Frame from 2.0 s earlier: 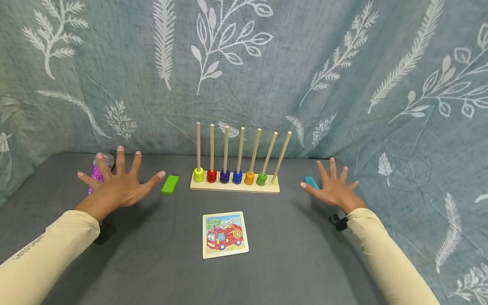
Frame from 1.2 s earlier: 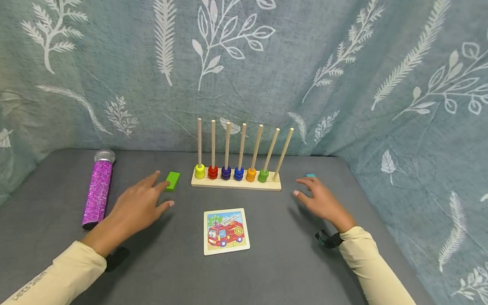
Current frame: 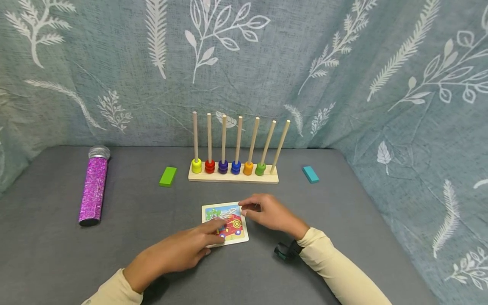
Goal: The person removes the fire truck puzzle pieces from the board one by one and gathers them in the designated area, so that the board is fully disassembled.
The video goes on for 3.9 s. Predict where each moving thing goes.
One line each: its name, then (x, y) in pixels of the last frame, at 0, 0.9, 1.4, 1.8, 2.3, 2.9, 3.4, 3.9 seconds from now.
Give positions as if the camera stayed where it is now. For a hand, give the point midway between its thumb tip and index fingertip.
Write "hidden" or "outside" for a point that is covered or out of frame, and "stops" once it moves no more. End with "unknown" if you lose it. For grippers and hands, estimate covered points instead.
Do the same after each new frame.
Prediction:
puzzle corner piece with green tree: (211, 213) (211, 213) (211, 213) (211, 213) (211, 213) (211, 211) (217, 206) (234, 198)
right hand: (232, 206) (220, 203) (210, 204) (205, 205) (204, 206) (204, 206) (209, 199) (227, 190)

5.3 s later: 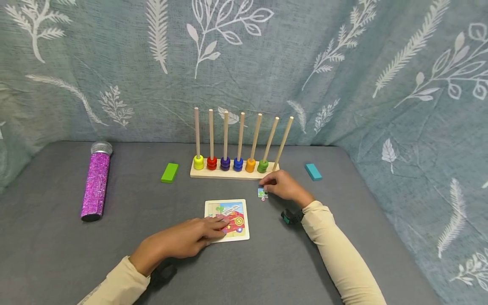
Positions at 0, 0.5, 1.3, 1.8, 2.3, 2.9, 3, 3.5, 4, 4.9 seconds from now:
right hand: (252, 185) (251, 186) (225, 197) (215, 203) (211, 202) (210, 204) (209, 204) (210, 200) (211, 200) (215, 202)

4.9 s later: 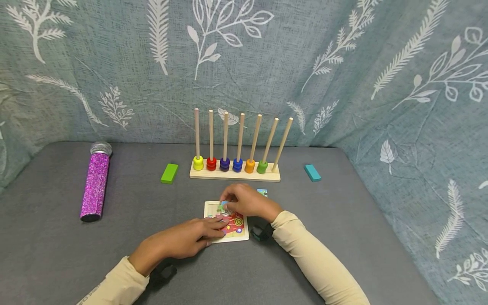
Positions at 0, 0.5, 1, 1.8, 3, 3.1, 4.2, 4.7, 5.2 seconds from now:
puzzle edge piece with sky and foliage: (223, 207) (226, 204) (233, 199) (257, 195) (276, 194) (275, 194) hidden hidden (278, 194)
right hand: (214, 203) (218, 198) (224, 193) (246, 189) (265, 189) (265, 188) (249, 190) (236, 197) (227, 203)

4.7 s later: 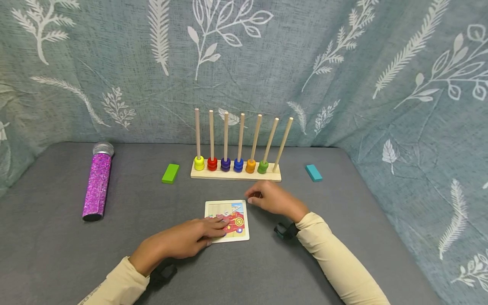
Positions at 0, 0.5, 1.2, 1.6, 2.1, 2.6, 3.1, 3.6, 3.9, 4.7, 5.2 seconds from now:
puzzle corner piece with sky and red tab: (238, 208) (238, 208) (237, 207) (237, 208) (238, 209) (238, 210) (245, 206) (260, 200) (268, 197) (288, 194) (291, 195)
right hand: (237, 196) (228, 203) (224, 205) (224, 206) (225, 209) (228, 206) (235, 200) (248, 194) (256, 191) (275, 187) (279, 189)

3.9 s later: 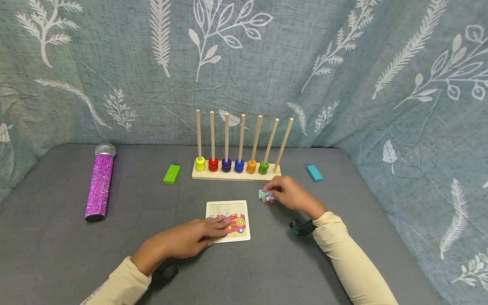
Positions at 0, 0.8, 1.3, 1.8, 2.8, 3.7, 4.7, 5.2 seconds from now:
puzzle corner piece with sky and red tab: (268, 197) (289, 194) (292, 195) (292, 195) hidden (292, 195) stops
right hand: (256, 191) (276, 187) (280, 189) (279, 190) (256, 194) (222, 212) (211, 214) (209, 214)

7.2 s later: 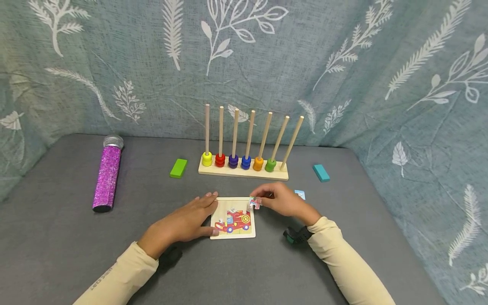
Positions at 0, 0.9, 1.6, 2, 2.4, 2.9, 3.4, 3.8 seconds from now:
puzzle piece with fire truck windshield: (255, 203) (273, 204) (270, 206) (270, 207) hidden hidden hidden hidden
right hand: (244, 197) (262, 198) (262, 198) (254, 199) (241, 202) (231, 205) (227, 208) (226, 208)

